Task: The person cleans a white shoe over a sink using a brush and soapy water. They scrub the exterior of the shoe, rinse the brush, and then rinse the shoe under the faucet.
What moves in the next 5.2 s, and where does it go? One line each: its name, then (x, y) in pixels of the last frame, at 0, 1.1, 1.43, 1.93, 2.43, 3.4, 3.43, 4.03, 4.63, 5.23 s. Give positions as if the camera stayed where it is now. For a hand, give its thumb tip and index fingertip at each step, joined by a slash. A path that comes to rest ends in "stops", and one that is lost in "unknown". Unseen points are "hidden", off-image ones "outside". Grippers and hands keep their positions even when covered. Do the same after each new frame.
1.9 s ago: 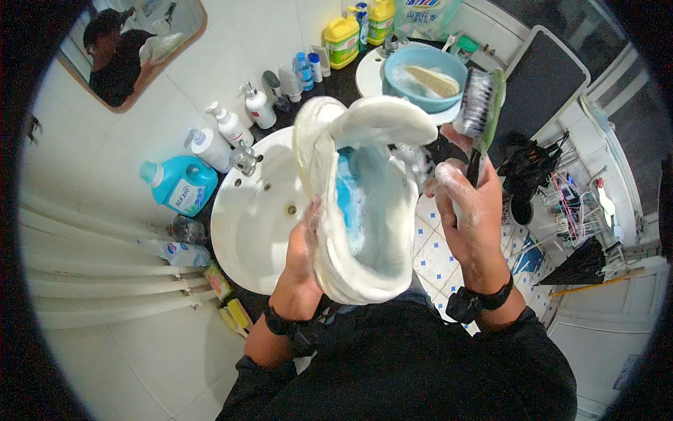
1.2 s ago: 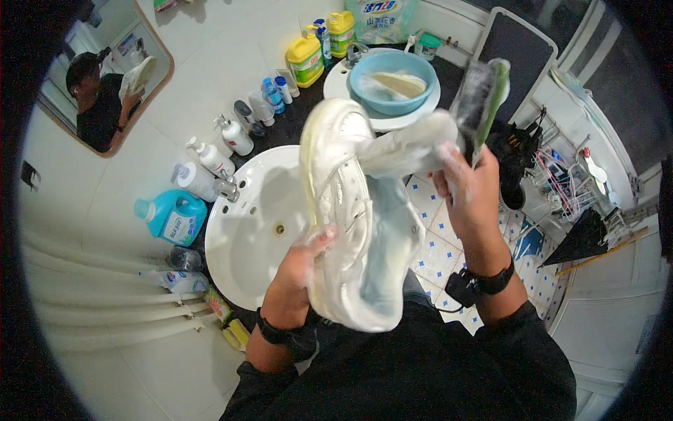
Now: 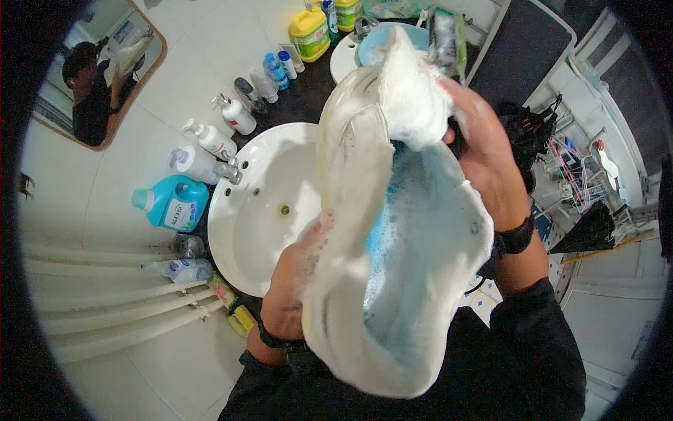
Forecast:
white sneaker: (389, 221) (309, 210) (314, 187) (293, 197) (303, 198) (313, 184) (312, 182) (305, 179) (295, 185) (298, 185)
green scrub brush with black handle: (447, 51) (350, 80) (351, 158) (334, 103) (350, 113) (346, 164) (346, 165) (360, 163) (352, 164) (354, 171)
left hand: (331, 229)/(343, 218) (292, 250)/(308, 234) (322, 222)/(287, 185) (286, 219)/(326, 198) (291, 217)/(340, 197) (320, 199)/(306, 182) (321, 200)/(301, 181) (321, 202)/(279, 179) (313, 211)/(268, 189) (316, 214)/(270, 190)
right hand: (437, 76)/(422, 91) (335, 98)/(336, 108) (326, 124)/(319, 127) (320, 136)/(317, 122) (338, 137)/(332, 127) (334, 195)/(337, 189) (333, 198)/(337, 192) (337, 186)/(339, 187) (336, 185)/(334, 191) (341, 192)/(336, 193)

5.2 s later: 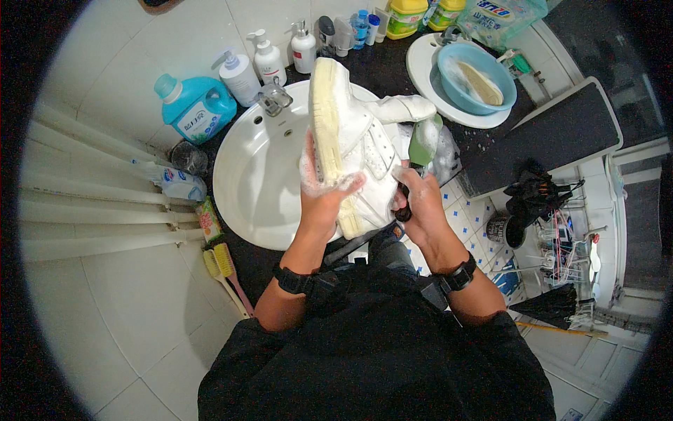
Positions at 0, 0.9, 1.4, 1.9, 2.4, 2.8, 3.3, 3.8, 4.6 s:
white sneaker: (357, 145) (366, 145) (343, 134) (296, 174) (307, 167) (306, 160) (304, 166) (300, 154) (310, 163)
green scrub brush with black handle: (421, 158) (413, 171) (438, 156) (312, 82) (298, 81) (315, 93) (319, 132) (314, 134) (316, 154)
left hand: (364, 181)/(320, 136) (370, 184)/(323, 133) (334, 181)/(309, 132) (304, 194)/(267, 186) (319, 181)/(285, 171) (325, 182)/(289, 171) (321, 181)/(285, 176) (312, 156)/(276, 146) (311, 127)/(301, 132)
right hand: (399, 171)/(393, 170) (397, 175)/(395, 175) (421, 151)/(419, 149) (300, 100)/(291, 92) (287, 100)/(280, 93) (304, 110)/(299, 104) (312, 139)/(311, 144) (311, 148)/(311, 151) (314, 162)/(311, 155)

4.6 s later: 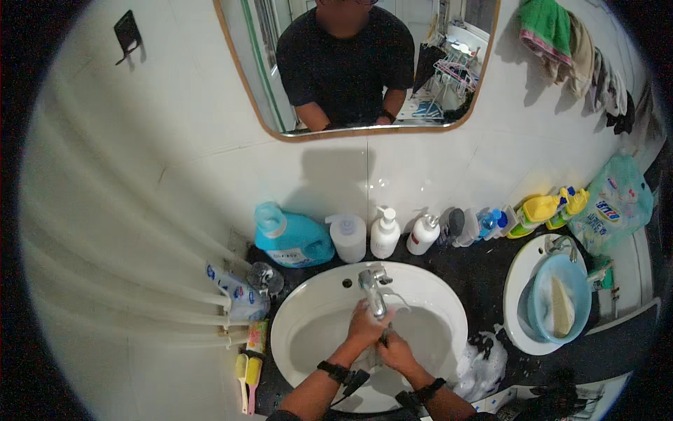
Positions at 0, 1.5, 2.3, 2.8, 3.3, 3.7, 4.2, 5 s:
green scrub brush with black handle: (383, 335) (383, 323) (371, 315) (380, 322) (395, 338) (378, 331) (377, 322) (364, 304)
left hand: (391, 312)/(380, 307) (381, 320)/(376, 309) (375, 301)/(372, 291) (377, 303)/(378, 298) (385, 302)/(379, 297) (371, 310)/(369, 300) (365, 303)/(356, 295) (346, 305)/(344, 298)
right hand: (377, 340)/(378, 328) (378, 327)/(379, 322) (374, 302)/(373, 299) (383, 305)/(375, 307) (396, 318)/(390, 312) (377, 310)/(373, 308) (377, 304)/(370, 303) (390, 294)/(387, 293)

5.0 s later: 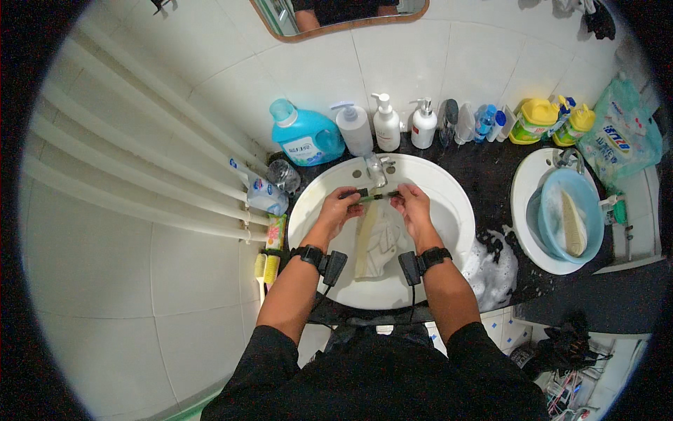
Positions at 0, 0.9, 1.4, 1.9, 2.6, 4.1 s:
green scrub brush with black handle: (375, 196) (399, 194) (405, 191) (381, 193) (376, 200) (394, 218)
left hand: (358, 194)/(357, 190) (374, 193)/(374, 189) (374, 191)/(382, 189) (359, 200)/(355, 182) (347, 199)/(349, 196) (360, 221)/(349, 214)
right hand: (400, 186)/(397, 186) (425, 190)/(423, 184) (434, 185)/(433, 176) (402, 185)/(402, 178) (388, 188)/(379, 186) (413, 202)/(408, 202)

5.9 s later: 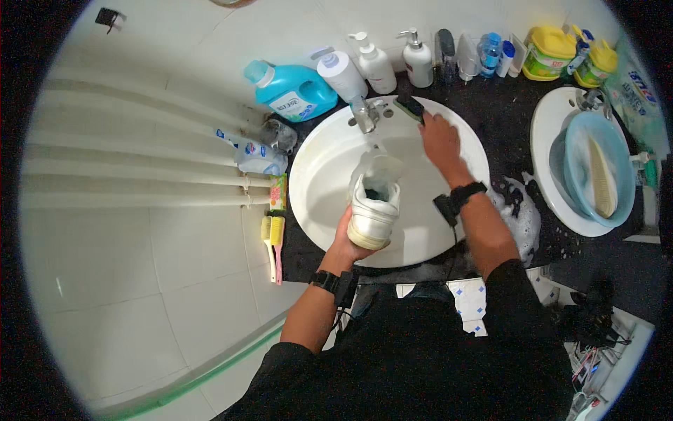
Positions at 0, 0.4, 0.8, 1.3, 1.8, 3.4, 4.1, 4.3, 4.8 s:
white sneaker: (374, 202) (371, 202) (370, 205) (368, 208) (365, 192) (400, 193) (392, 201) (387, 196) (378, 195)
left hand: (358, 199)/(380, 201) (353, 199)/(373, 201) (353, 203)/(375, 210) (354, 210)/(380, 216) (320, 202)/(340, 205) (373, 127)/(375, 127) (375, 143)/(379, 141) (376, 152)/(379, 150) (382, 144)/(379, 143)
right hand: (426, 127)/(430, 117) (399, 156)/(400, 134) (378, 148)/(374, 148) (387, 155)/(379, 154) (377, 161)/(373, 153) (404, 172)/(409, 170) (380, 191)/(393, 161) (383, 181)/(392, 162) (370, 157)/(375, 152)

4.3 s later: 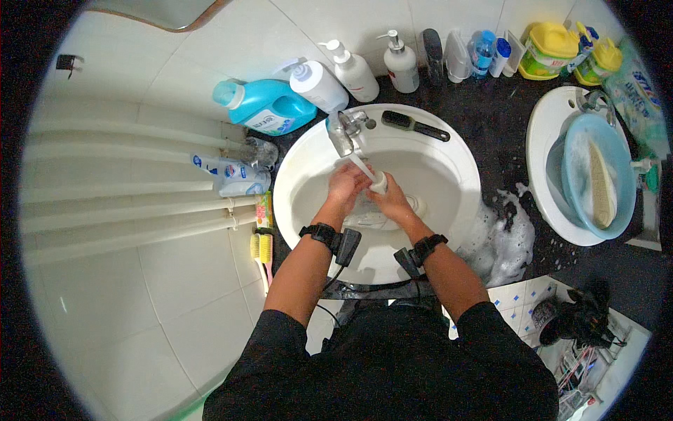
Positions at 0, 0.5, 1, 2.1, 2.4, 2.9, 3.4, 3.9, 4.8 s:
white sneaker: (370, 210) (361, 210) (368, 184) (365, 185) (360, 192) (363, 196) (374, 184) (359, 189) (367, 194)
left hand: (356, 164)/(360, 161) (361, 158)/(359, 155) (336, 155)/(340, 153) (359, 194)/(346, 170) (345, 189)/(333, 193) (356, 199)/(358, 192) (368, 180)/(370, 175) (358, 191)/(357, 183) (368, 182)/(373, 185)
right hand: (366, 194)/(374, 173) (350, 172)/(355, 165) (391, 179)/(398, 151) (371, 166)/(385, 155) (372, 169)/(388, 159) (371, 177)/(388, 165) (386, 159)/(400, 150) (370, 164)/(386, 150) (382, 169)/(392, 159)

